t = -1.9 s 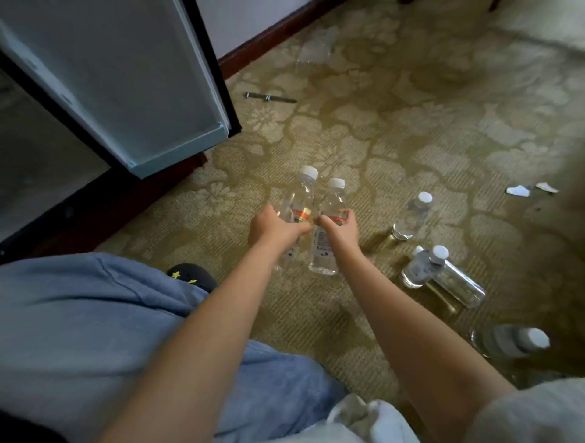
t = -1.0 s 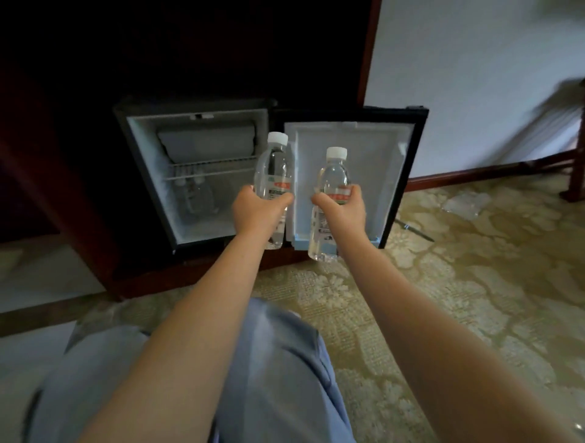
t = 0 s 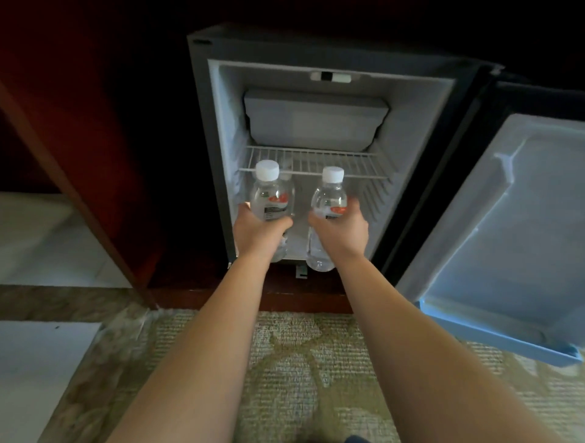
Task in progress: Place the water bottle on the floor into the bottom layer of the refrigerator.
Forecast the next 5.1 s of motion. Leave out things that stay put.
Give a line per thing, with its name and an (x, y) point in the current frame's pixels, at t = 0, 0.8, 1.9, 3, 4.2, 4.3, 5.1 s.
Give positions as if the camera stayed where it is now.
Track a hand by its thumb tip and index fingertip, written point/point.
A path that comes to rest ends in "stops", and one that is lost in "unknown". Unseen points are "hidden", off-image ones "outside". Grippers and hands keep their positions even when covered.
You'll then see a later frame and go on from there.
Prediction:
clear water bottle with white cap: (270, 208) (271, 212) (272, 212) (304, 204) (307, 196) stops
clear water bottle with white cap: (326, 219) (316, 206) (306, 181) (305, 171) (305, 171) (305, 171) hidden
left hand: (290, 217)/(267, 206) (287, 222)/(266, 208) (285, 223)/(270, 211) (307, 208)/(288, 198) (294, 223)/(288, 226) (293, 220)/(288, 223) (366, 236)/(349, 247)
right hand: (311, 213)/(334, 204) (303, 209)/(321, 200) (301, 203)/(302, 204) (295, 233)/(305, 217) (304, 218)/(306, 228) (304, 216)/(307, 227) (397, 231)/(393, 248)

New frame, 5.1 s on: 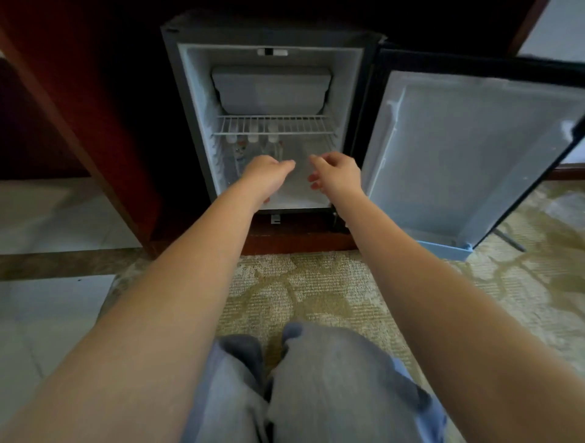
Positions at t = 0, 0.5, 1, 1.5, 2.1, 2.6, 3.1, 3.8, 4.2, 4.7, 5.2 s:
clear water bottle with white cap: hidden hidden outside outside outside outside outside outside outside outside (520, 296)
left hand: (292, 157)/(287, 170) (430, 214)/(421, 229) outside outside outside outside outside outside outside outside (534, 285)/(489, 259)
right hand: (312, 153)/(311, 164) (450, 213)/(442, 219) outside outside outside outside outside outside outside outside (545, 236)/(547, 235)

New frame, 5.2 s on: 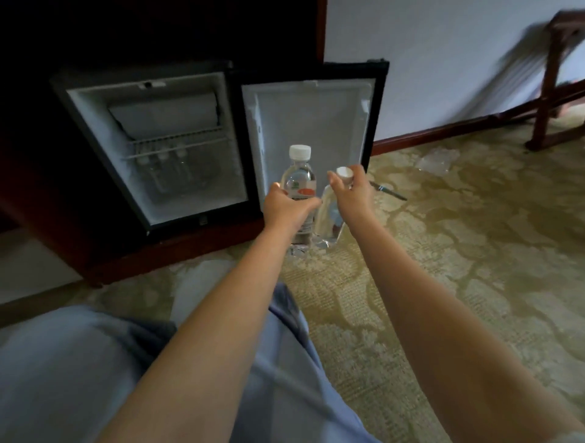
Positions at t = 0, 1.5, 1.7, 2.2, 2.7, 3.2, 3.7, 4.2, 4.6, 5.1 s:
clear water bottle with white cap: (299, 198) (158, 175) (166, 178) (170, 182) (169, 185) (168, 190) (169, 189) (175, 188) (195, 179) (211, 168)
clear water bottle with white cap: (332, 210) (179, 156) (184, 159) (188, 161) (193, 164) (189, 157) stops
left hand: (321, 197)/(296, 189) (172, 175)/(156, 172) (181, 179)/(167, 175) (183, 181)/(167, 178) (182, 186)/(168, 182) (180, 191)/(164, 187) (182, 190)/(167, 186) (188, 183)/(176, 183) (181, 169)/(186, 179) (187, 189)/(189, 201)
right hand: (330, 170)/(340, 171) (189, 153)/(199, 152) (195, 160)/(202, 159) (198, 155)/(204, 155) (206, 186)/(218, 179) (203, 177)/(213, 171) (207, 179)/(212, 173) (181, 215)/(182, 198) (194, 203)/(199, 189) (206, 186)/(217, 176)

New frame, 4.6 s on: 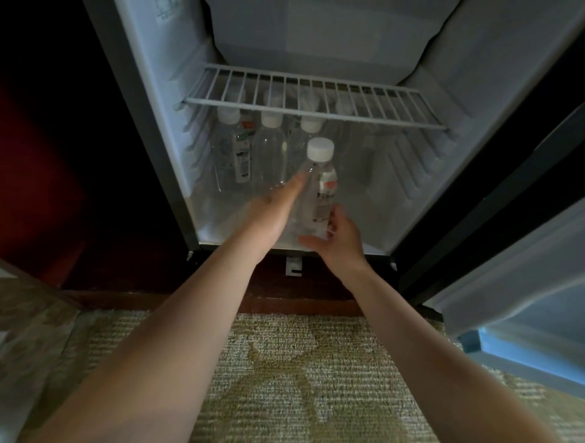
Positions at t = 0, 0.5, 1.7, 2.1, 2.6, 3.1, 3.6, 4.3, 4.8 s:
clear water bottle with white cap: (317, 190) (344, 168) (350, 165) (350, 165) (350, 165) hidden hidden hidden hidden
left hand: (304, 168)/(297, 182) (293, 207)/(282, 221) (316, 243)/(292, 262) (383, 308)/(336, 326) unknown
right hand: (295, 237)/(312, 209) (320, 199)/(344, 184) (339, 251)/(343, 259) (448, 322)/(441, 328) unknown

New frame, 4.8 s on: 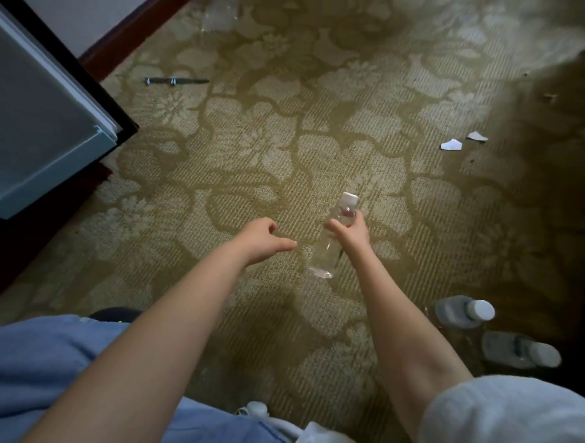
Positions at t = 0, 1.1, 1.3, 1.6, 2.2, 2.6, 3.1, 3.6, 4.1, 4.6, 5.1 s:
clear water bottle with white cap: (334, 237) (314, 285) (332, 302) (344, 299) (319, 287) (218, 254) outside outside outside outside outside
clear water bottle with white cap: (458, 312) (458, 312) (459, 313) (460, 313) (409, 294) (296, 245) outside outside outside outside outside
left hand: (299, 242)/(279, 223) (346, 293)/(316, 256) (362, 312)/(336, 272) (368, 312)/(344, 271) (346, 293)/(319, 256) (264, 249)/(228, 213) outside outside outside outside outside
right hand: (324, 224)/(340, 213) (423, 265)/(432, 256) (442, 285)/(485, 272) (443, 299)/(496, 301) (396, 287)/(419, 275) (276, 219)/(322, 190) outside outside outside outside outside

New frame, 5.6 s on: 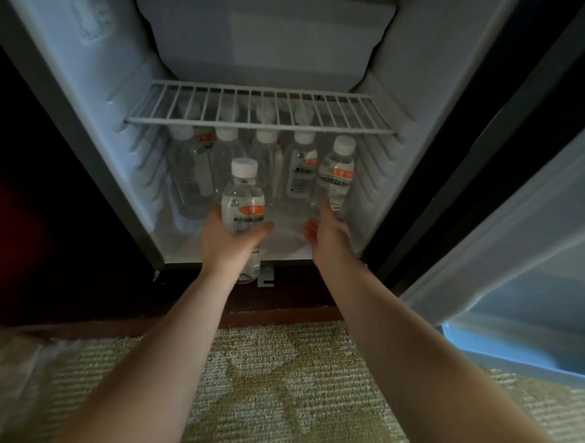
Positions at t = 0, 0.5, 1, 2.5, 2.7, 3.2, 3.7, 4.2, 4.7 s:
clear water bottle with white cap: (243, 217) (247, 219) (240, 222) (332, 178) (334, 171) (334, 172) (334, 172) (334, 172) hidden
clear water bottle with white cap: (334, 179) (324, 147) (324, 147) (324, 147) (324, 147) (324, 147) hidden hidden hidden
left hand: (271, 223)/(244, 206) (273, 223)/(248, 206) (267, 216)/(252, 211) (287, 242)/(266, 239) (286, 238)/(265, 238) (273, 230)/(259, 238) (318, 310)/(285, 300) unknown
right hand: (319, 194)/(319, 212) (320, 171)/(312, 176) (279, 239)/(280, 223) (313, 212)/(320, 219) (315, 195)/(322, 207) (318, 217)/(325, 209) (354, 290)/(355, 284) outside unknown

